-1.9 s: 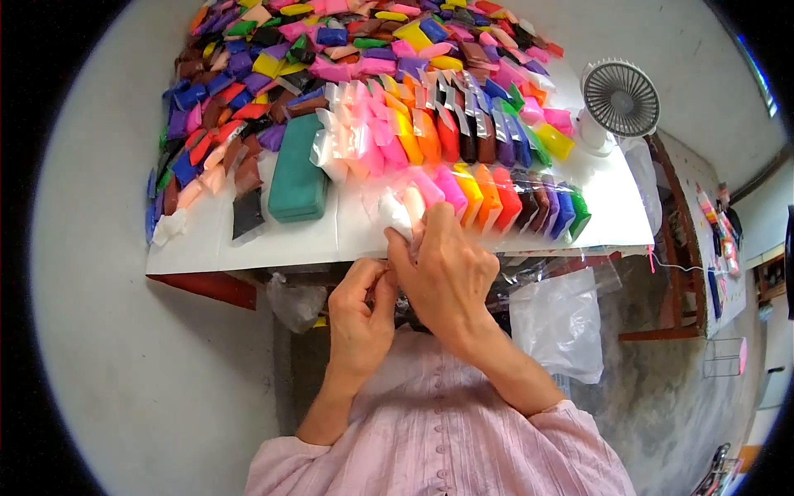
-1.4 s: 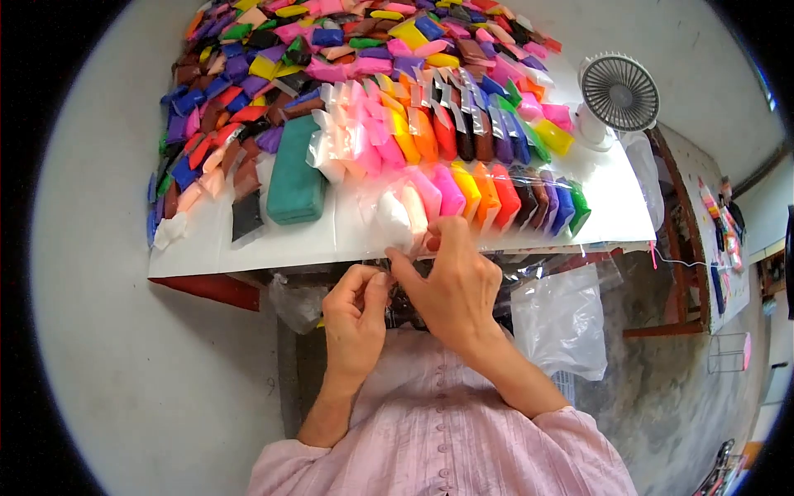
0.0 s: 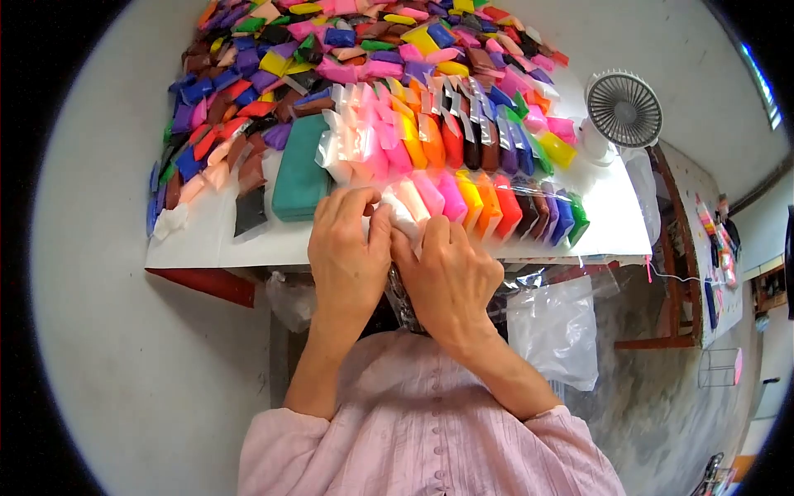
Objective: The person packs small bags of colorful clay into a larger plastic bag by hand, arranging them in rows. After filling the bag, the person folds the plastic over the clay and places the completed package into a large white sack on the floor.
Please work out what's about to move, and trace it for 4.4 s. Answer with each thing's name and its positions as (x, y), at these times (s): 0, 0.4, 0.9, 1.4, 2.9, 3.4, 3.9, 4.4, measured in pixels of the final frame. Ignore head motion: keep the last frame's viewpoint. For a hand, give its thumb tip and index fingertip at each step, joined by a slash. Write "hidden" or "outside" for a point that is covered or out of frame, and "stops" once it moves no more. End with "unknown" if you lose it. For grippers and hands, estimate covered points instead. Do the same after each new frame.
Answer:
left hand: (383, 206)/(374, 199) (381, 201)/(374, 201) (375, 243)/(357, 234) (371, 279)/(370, 280) (402, 242)/(381, 190) (400, 241)/(379, 188) (427, 239)/(416, 146) (457, 226)/(455, 149)
right hand: (398, 231)/(430, 245) (393, 227)/(411, 224) (397, 249)/(434, 253) (394, 228)/(411, 244) (460, 244)/(477, 250) (487, 237)/(498, 244) (570, 246)/(604, 184) (550, 241)/(575, 175)

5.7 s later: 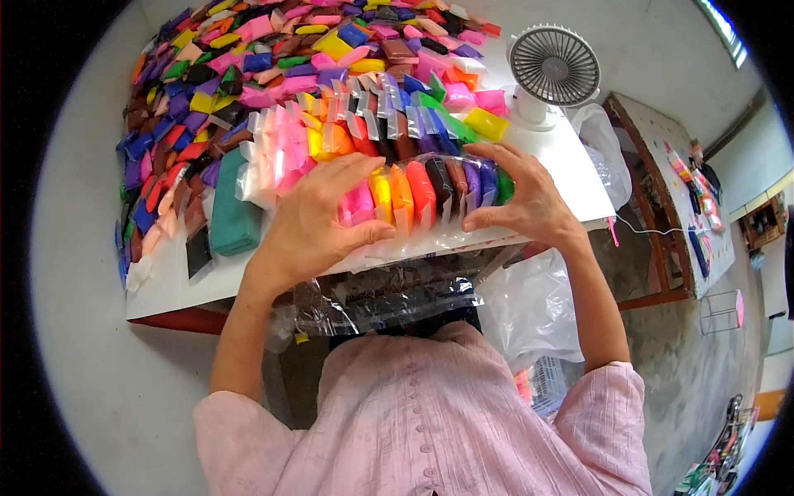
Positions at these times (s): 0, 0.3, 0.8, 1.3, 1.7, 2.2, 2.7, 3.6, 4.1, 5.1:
left hand: (379, 228)/(376, 158) (394, 225)/(395, 158) (392, 226)/(396, 160) (370, 226)/(370, 159) (346, 245)/(355, 167) (343, 240)/(349, 162) (331, 246)/(335, 172) (424, 228)/(441, 165) (421, 221)/(446, 173) (422, 219)/(453, 178)
right hand: (460, 228)/(474, 149) (449, 221)/(466, 151) (447, 214)/(465, 155) (450, 222)/(464, 155) (452, 225)/(464, 159) (455, 231)/(466, 162) (456, 231)/(468, 163) (462, 228)/(466, 165) (497, 213)/(497, 168) (456, 284)/(453, 270)

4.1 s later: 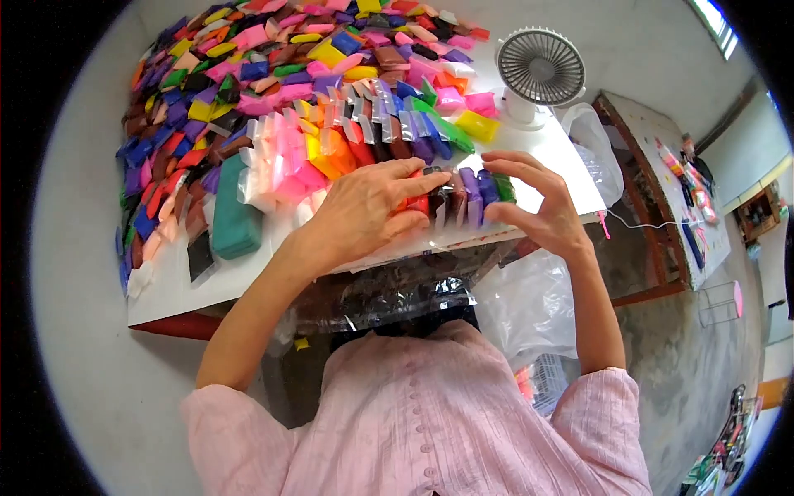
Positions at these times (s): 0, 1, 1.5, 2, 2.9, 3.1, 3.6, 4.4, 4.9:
left hand: (417, 219)/(439, 173) (418, 217)/(446, 177) (415, 211)/(440, 176) (422, 215)/(410, 201) (399, 188)/(378, 193) (400, 189)/(379, 193) (403, 181)/(379, 171) (400, 186)/(375, 184) (400, 186)/(374, 187)
right hand: (488, 208)/(487, 166) (452, 277)/(448, 263) (446, 235)/(440, 223) (442, 213)/(437, 204) (433, 182)/(441, 176) (427, 186)/(445, 180) (426, 186)/(459, 173) (472, 174)/(489, 173) (491, 165)/(506, 165)

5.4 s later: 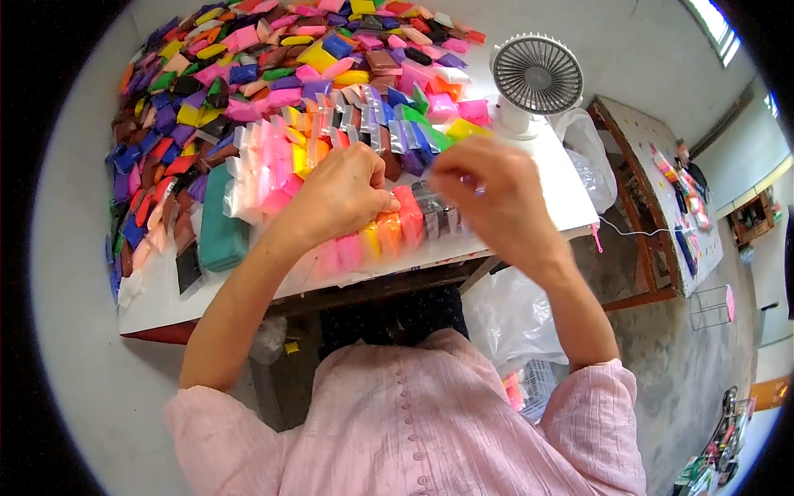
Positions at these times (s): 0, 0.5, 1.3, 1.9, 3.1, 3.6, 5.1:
clear plastic bag of colorful clay packets: (390, 228) (392, 227) (391, 234) (374, 236) stops
left hand: (388, 200)/(365, 202) (392, 203)/(365, 203) (388, 189)/(369, 203) (280, 243)/(282, 242) (282, 278)/(281, 252) (302, 285)/(290, 249) (279, 242)/(293, 276)
right hand: (435, 180)/(441, 173) (472, 188)/(498, 180) (376, 186)/(392, 199) (381, 207)/(376, 197) (372, 216)/(379, 211) (372, 217)/(381, 213) (380, 227)/(380, 217)

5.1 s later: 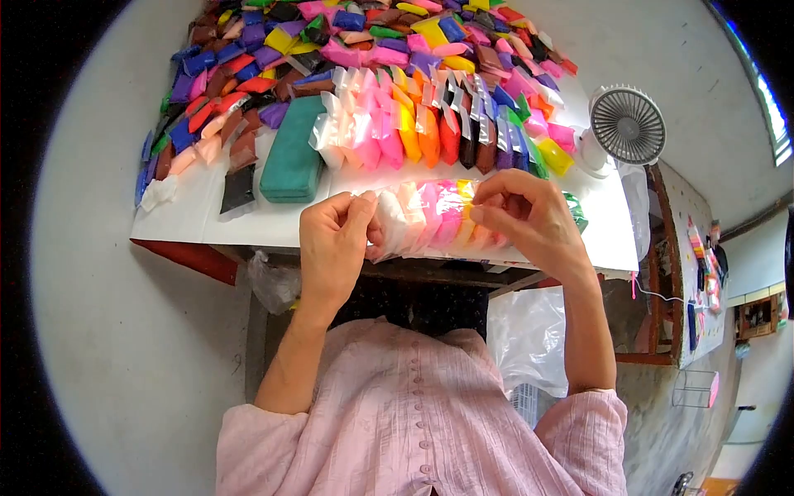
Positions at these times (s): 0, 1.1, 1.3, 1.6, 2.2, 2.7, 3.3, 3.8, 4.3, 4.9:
clear plastic bag of colorful clay packets: (475, 217) (481, 217) (485, 217) (493, 220) (488, 218) (487, 218) (486, 205) stops
left hand: (370, 192)/(372, 231) (414, 235)/(406, 206) (391, 236)/(380, 201) (442, 242)/(448, 199) (415, 233)/(420, 204) (381, 245)/(379, 174) (380, 222)/(374, 200) (392, 221)/(381, 210) (389, 221)/(383, 202) (378, 219)/(373, 207)
right hand: (479, 212)/(479, 203) (536, 234)/(535, 207) (557, 240)/(565, 210) (491, 241)/(500, 201) (555, 235)/(570, 215) (580, 203)/(579, 205) (578, 194)/(580, 219) (576, 194)/(576, 216) (576, 195)/(576, 218) (551, 243)/(565, 191)

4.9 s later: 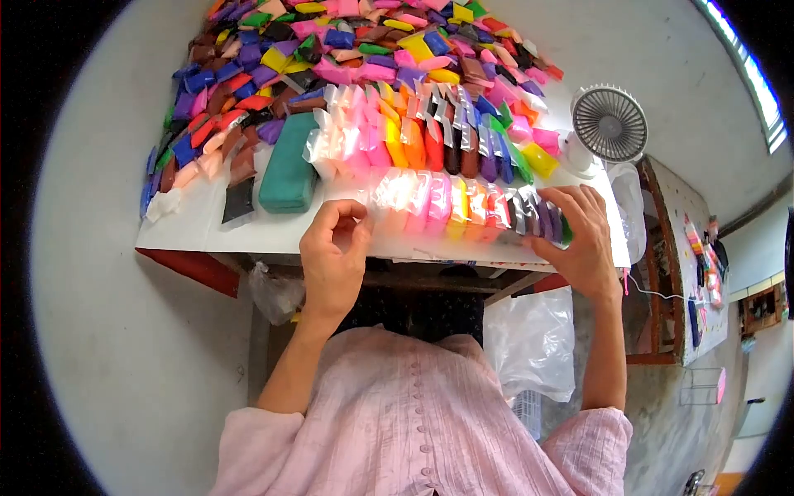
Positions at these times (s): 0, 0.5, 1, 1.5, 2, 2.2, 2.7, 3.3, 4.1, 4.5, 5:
clear plastic bag of colorful clay packets: (471, 208) (468, 233) (476, 229) (476, 230) (481, 230) (485, 229) (483, 229) (489, 231) (497, 233) (497, 235) (493, 251)
left hand: (368, 224)/(362, 213) (360, 255)/(362, 239) (356, 242)/(368, 236) (446, 251)/(444, 202) (424, 251)/(413, 212) (429, 243)/(415, 198) (441, 247)/(451, 217) (414, 237)/(401, 199) (417, 242)/(425, 207) (402, 252)/(414, 213) (379, 257)/(391, 213)
right hand: (535, 241)/(544, 190) (509, 272)/(544, 233) (515, 263)/(544, 233) (493, 266)/(515, 220) (541, 260)/(561, 232) (549, 256)/(583, 220) (521, 257)/(530, 235) (573, 259)/(600, 238) (543, 254)/(578, 231) (518, 263)/(534, 238) (527, 288)/(525, 247)

